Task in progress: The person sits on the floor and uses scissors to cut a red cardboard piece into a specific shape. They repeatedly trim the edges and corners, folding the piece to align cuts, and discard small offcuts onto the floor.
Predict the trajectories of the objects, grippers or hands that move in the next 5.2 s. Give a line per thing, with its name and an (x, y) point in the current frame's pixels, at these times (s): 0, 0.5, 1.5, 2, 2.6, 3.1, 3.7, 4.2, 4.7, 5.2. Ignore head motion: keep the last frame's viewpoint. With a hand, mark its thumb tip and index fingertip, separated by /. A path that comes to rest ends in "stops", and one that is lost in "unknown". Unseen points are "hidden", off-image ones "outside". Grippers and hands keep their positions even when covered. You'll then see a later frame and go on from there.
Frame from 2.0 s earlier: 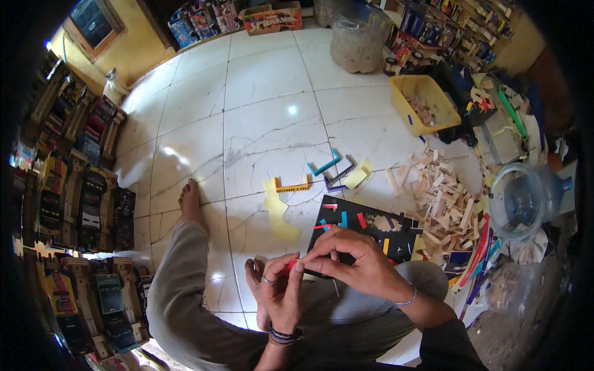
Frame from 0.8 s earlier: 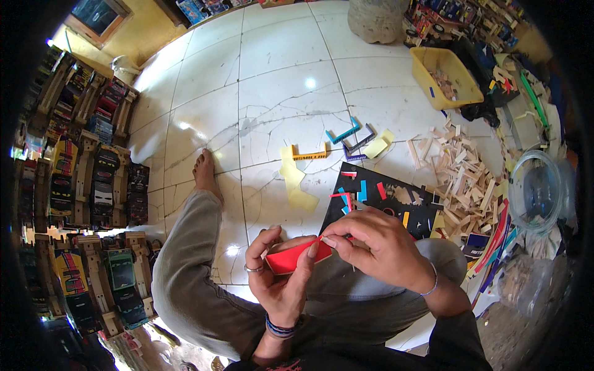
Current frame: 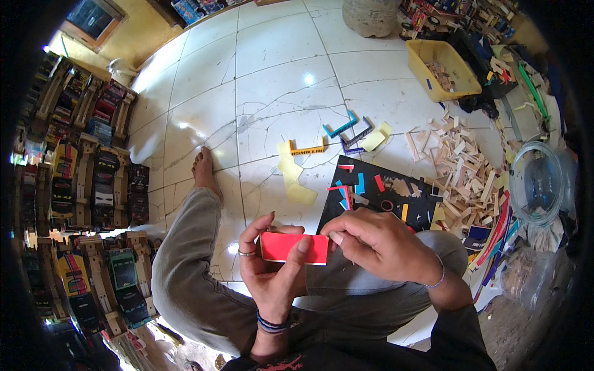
red rectangular sticker sheet: (293, 249) (291, 249) (308, 218) (361, 256) (362, 265) (340, 277) (370, 155) (371, 143) (318, 246) (322, 242)
red U-shaped piece with white lettering: (343, 193) (343, 193) (343, 193) (343, 193) (343, 193) (343, 193) (343, 204) (337, 199) (300, 187) (307, 183)
pale yellow sticker backing paper: hidden hidden (329, 215) (404, 148) stops
left hand: (306, 243)/(269, 216) (305, 243)/(267, 216) (292, 234)/(293, 227) (334, 265)/(336, 257) (328, 273)/(321, 272) (303, 255)/(291, 252) (335, 238)/(339, 229) (331, 226)/(332, 221) (296, 219)/(298, 209) (306, 231)/(310, 214)
right hand: (340, 241)/(327, 232) (337, 243)/(331, 234) (348, 217)/(348, 207) (343, 226)/(343, 225) (346, 250)/(342, 249) (337, 239)/(328, 248) (397, 134)/(377, 144) (390, 141)/(380, 143) (330, 230)/(329, 224) (328, 222)/(334, 218)

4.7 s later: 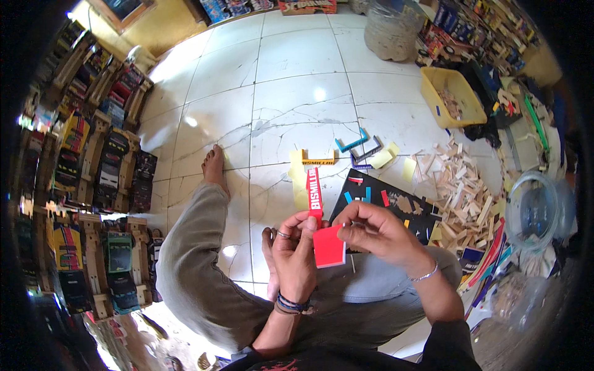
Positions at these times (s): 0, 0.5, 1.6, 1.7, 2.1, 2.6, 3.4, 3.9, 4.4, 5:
red rectangular sticker sheet: (329, 247) (332, 244) (332, 244) (332, 245) (333, 244) (327, 241) (323, 235) (326, 242) (321, 238) (282, 245)
red U-shaped piece with white lettering: (314, 192) (322, 189) (322, 193) (322, 193) (321, 196) (321, 198) (330, 197) (338, 197) (320, 198) (257, 208)
left hand: (308, 221)/(310, 212) (318, 233)/(322, 218) (318, 235)/(322, 217) (318, 235)/(322, 217) (316, 234)/(322, 217) (315, 229)/(317, 220) (328, 233)/(303, 209) (340, 241)/(321, 218) (322, 245)/(316, 228) (258, 214)/(260, 190)
right hand: (342, 233)/(340, 227) (341, 225)/(345, 223) (340, 225)/(347, 224) (340, 225)/(347, 223) (338, 223)/(347, 221) (331, 227)/(341, 223) (340, 214)/(333, 220) (349, 207)/(332, 215) (337, 219)/(332, 215) (342, 240)/(349, 230)

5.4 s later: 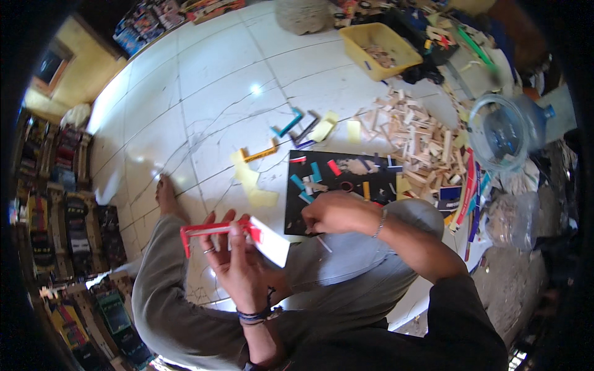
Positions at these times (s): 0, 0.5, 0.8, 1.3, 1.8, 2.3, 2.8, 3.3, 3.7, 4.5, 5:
red rectangular sticker sheet: (270, 243) (275, 230) (270, 229) (282, 226) (276, 210) (280, 211) (285, 211) (275, 210) (275, 212) (283, 211) (289, 210)
red U-shaped piece with white lettering: (215, 229) (222, 227) (216, 228) (228, 227) (248, 254) (254, 252) (259, 254) (277, 253) stops
left hand: (232, 230)/(211, 216) (241, 226)/(211, 213) (232, 227)/(206, 216) (254, 225)/(214, 211) (251, 223)/(232, 211) (257, 225)/(242, 212) (265, 223)/(250, 213) (275, 227)/(250, 213) (274, 232)/(244, 217) (274, 237)/(239, 218) (277, 235)/(245, 215)
right hand: (315, 228)/(313, 223) (327, 243)/(327, 235) (319, 174)/(320, 171) (334, 159)/(338, 150) (347, 137)/(343, 132) (342, 148)/(339, 147) (328, 147)/(320, 135) (294, 221)/(282, 208) (291, 222)/(285, 212) (294, 231)/(273, 222) (297, 233)/(280, 219)

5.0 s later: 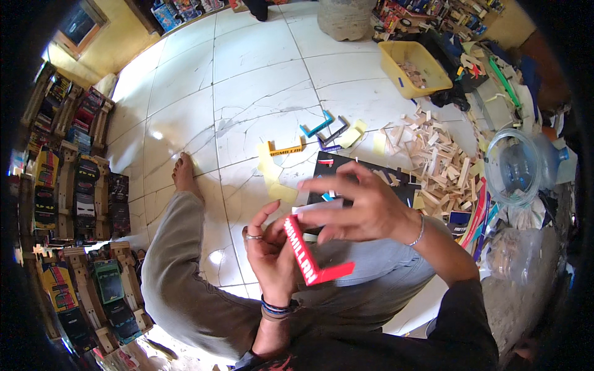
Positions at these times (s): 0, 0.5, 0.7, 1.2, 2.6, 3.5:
red rectangular sticker sheet: (316, 208) (280, 201) (268, 204) (269, 219) (302, 209) (288, 204)
red U-shaped piece with white lettering: (300, 250) (234, 240) (234, 248) (251, 288) (290, 274) (260, 265)
black scissors with pink-lined handles: hidden (359, 200) (357, 200) (353, 206) (330, 210) (312, 248)
left hand: (300, 230)/(272, 205) (257, 216)/(250, 206) (250, 221)/(236, 212) (256, 240)/(235, 232) (291, 230)/(267, 228) (274, 223)/(259, 218)
right hand: (323, 230)/(309, 214) (367, 208)/(374, 197) (365, 207)/(372, 197) (326, 234)/(327, 219) (321, 224)/(328, 200) (308, 274)/(317, 242)

